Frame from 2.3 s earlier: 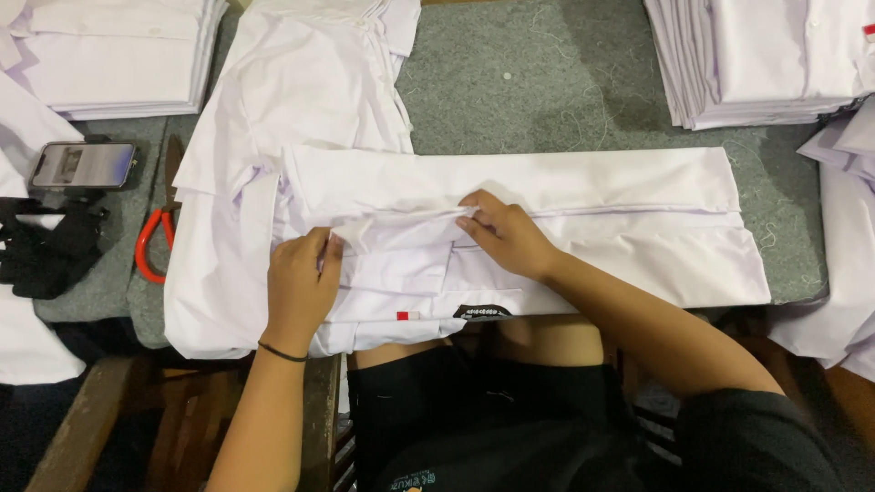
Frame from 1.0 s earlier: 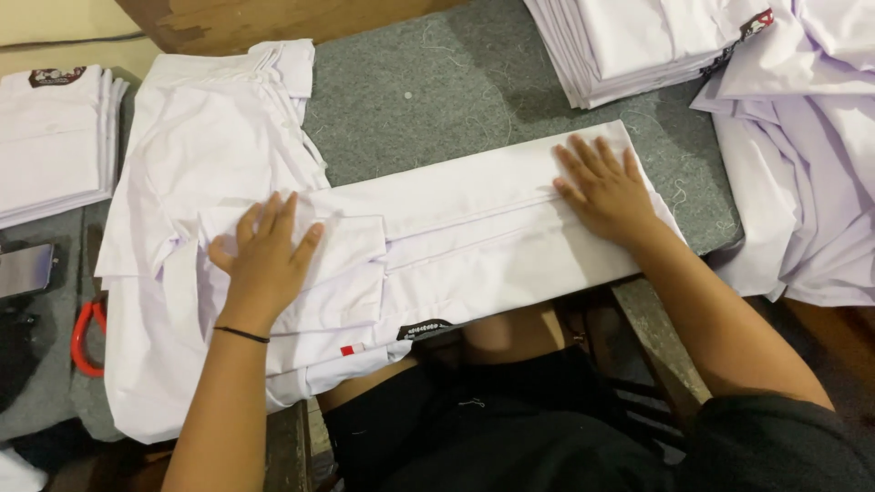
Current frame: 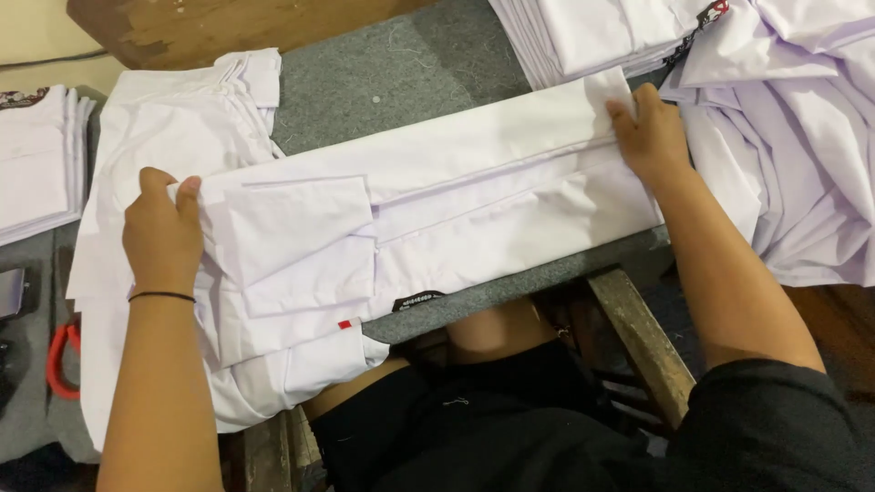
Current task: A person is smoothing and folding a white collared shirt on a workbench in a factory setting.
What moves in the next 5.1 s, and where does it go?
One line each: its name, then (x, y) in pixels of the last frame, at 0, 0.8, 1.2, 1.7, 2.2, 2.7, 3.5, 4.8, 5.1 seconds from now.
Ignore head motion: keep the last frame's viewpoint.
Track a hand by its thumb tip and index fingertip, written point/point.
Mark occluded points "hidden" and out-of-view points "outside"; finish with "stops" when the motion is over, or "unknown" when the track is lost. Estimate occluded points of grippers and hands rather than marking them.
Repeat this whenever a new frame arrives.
left hand: (188, 180)/(169, 187) (349, 236)/(331, 201) (343, 239)/(327, 208) (341, 244)/(325, 212) (550, 199)/(555, 156) (553, 185)/(555, 154) (543, 184)/(556, 154) (547, 185)/(572, 158) (549, 187)/(569, 161)
right hand: (615, 102)/(641, 119) (547, 157)/(566, 130) (501, 176)/(510, 139) (543, 157)/(565, 126) (546, 184)/(550, 147) (565, 171)/(562, 135) (616, 142)/(627, 144) (662, 109)/(615, 101) (643, 124)/(622, 120)

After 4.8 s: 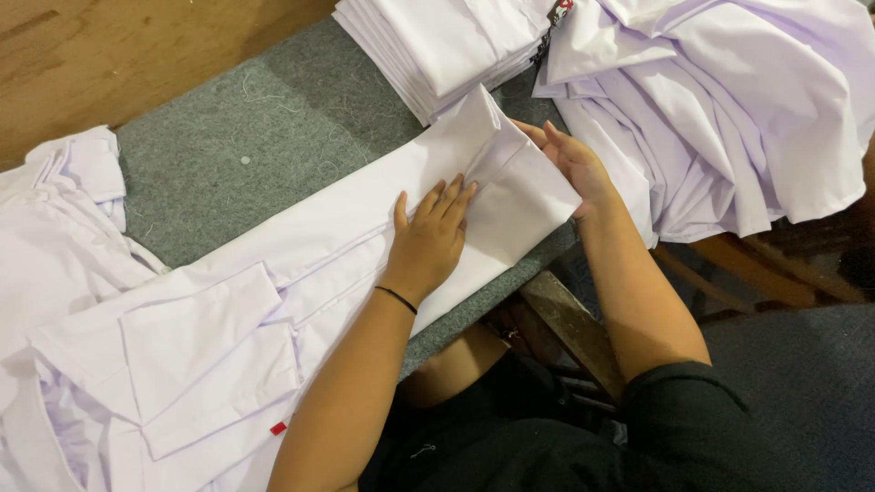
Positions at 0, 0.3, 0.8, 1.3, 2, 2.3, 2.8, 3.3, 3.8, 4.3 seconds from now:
left hand: (457, 220)/(475, 187) (460, 221)/(473, 189) (460, 223)/(472, 191) (460, 223)/(472, 192) (459, 223)/(465, 182) (461, 227)/(462, 182) (384, 194)/(405, 182) (379, 192)/(347, 149) (376, 205)/(361, 165) (433, 255)/(423, 216)
right hand: (546, 124)/(501, 121) (533, 138)/(513, 135) (530, 147)/(523, 143) (527, 155)/(525, 144) (569, 114)/(515, 141) (562, 117)/(498, 141) (478, 181)/(432, 168) (416, 275)/(401, 227) (484, 191)/(462, 164) (484, 182)/(482, 180)

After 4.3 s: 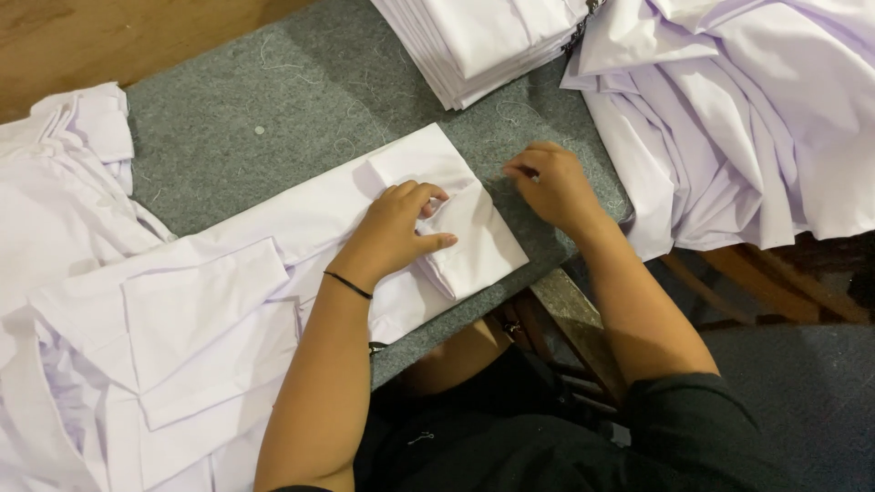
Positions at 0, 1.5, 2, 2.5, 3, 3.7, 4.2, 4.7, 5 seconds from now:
left hand: (451, 243)/(444, 202) (408, 199)/(416, 202) (417, 214)/(405, 216) (419, 227)/(411, 224) (414, 228)/(407, 227) (413, 228)/(404, 231) (376, 187)/(370, 179) (374, 171)/(357, 156) (394, 169)/(361, 152)
right hand: (508, 172)/(506, 169) (460, 218)/(460, 205) (443, 253)/(442, 235) (450, 252)/(453, 248) (529, 167)/(532, 157) (536, 167)/(524, 150) (432, 244)/(428, 187) (422, 287)/(411, 213) (430, 341)/(402, 238)

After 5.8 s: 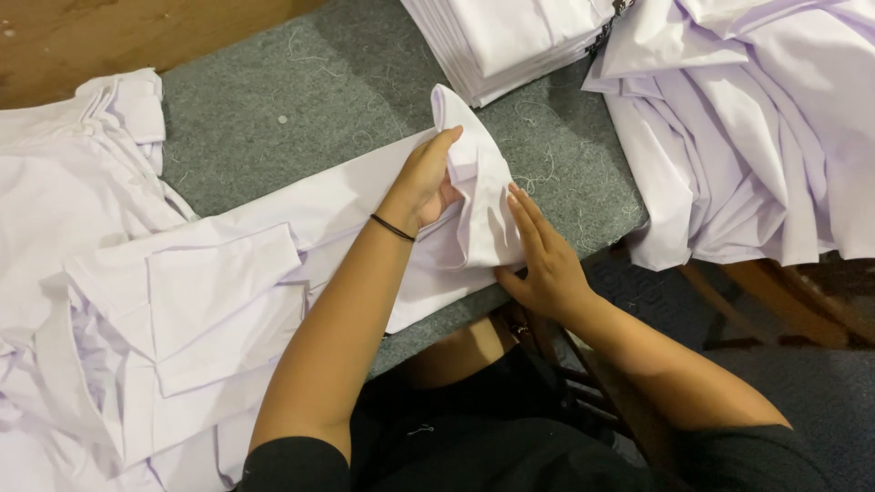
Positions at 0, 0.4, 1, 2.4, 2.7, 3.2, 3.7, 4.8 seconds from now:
left hand: (462, 129)/(466, 138) (458, 130)/(455, 141) (504, 135)/(506, 150) (426, 173)/(427, 168) (470, 130)/(434, 114) (451, 149)/(444, 168) (473, 103)/(445, 131) (498, 185)/(494, 145)
right hand: (499, 262)/(509, 199) (492, 250)/(484, 214) (596, 174)/(612, 150) (485, 206)/(480, 184) (488, 282)/(480, 236) (493, 266)/(476, 247) (484, 278)/(476, 239) (489, 268)/(481, 244)

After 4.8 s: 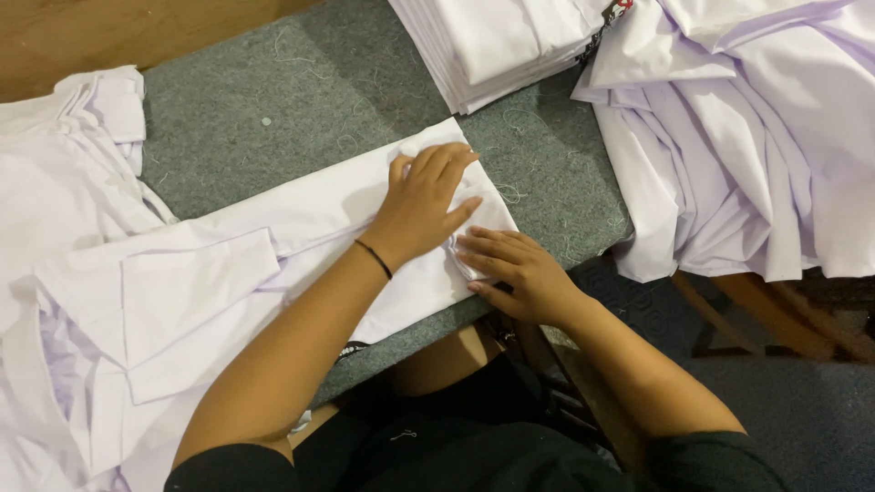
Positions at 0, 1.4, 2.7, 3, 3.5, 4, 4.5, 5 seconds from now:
left hand: (478, 198)/(475, 158) (467, 245)/(429, 171) (449, 246)/(450, 185) (500, 303)/(498, 280) (494, 305)/(495, 283) (499, 301)/(503, 271) (499, 301)/(502, 271) (461, 260)/(453, 226)
right hand: (466, 284)/(459, 259) (491, 181)/(487, 162) (451, 227)/(440, 186) (437, 197)/(425, 167) (408, 174)/(393, 137) (402, 155)/(401, 147) (394, 150)/(398, 141) (453, 171)/(440, 165)

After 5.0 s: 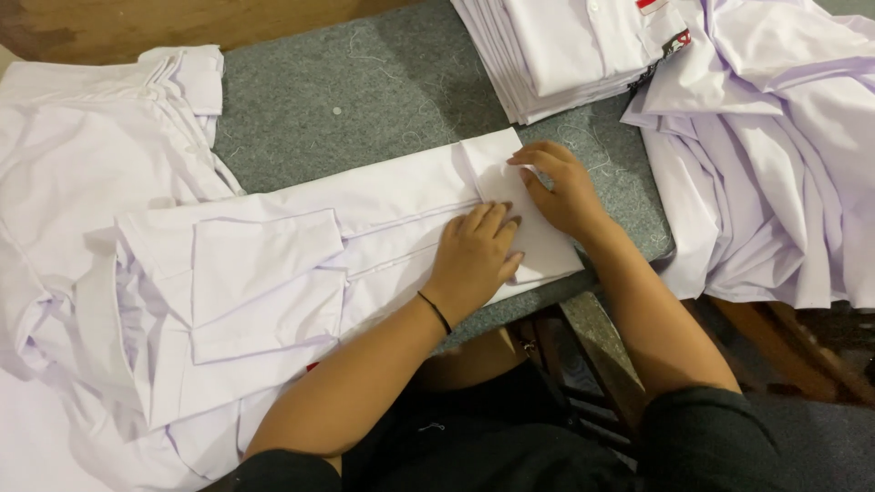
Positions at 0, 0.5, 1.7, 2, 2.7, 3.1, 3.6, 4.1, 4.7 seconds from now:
left hand: (519, 256)/(515, 223) (520, 255)/(515, 223) (535, 276)/(532, 227) (528, 294)/(525, 260) (534, 281)/(517, 276) (525, 250)/(522, 244) (523, 265)/(516, 210) (524, 271)/(508, 213) (527, 270)/(510, 215)
right hand: (523, 171)/(511, 164) (502, 197)/(505, 189) (541, 183)/(547, 170) (533, 195)/(533, 168) (527, 195)/(524, 171) (527, 190)/(526, 165) (513, 205)/(496, 175) (496, 198)/(474, 171) (490, 158)/(479, 129)

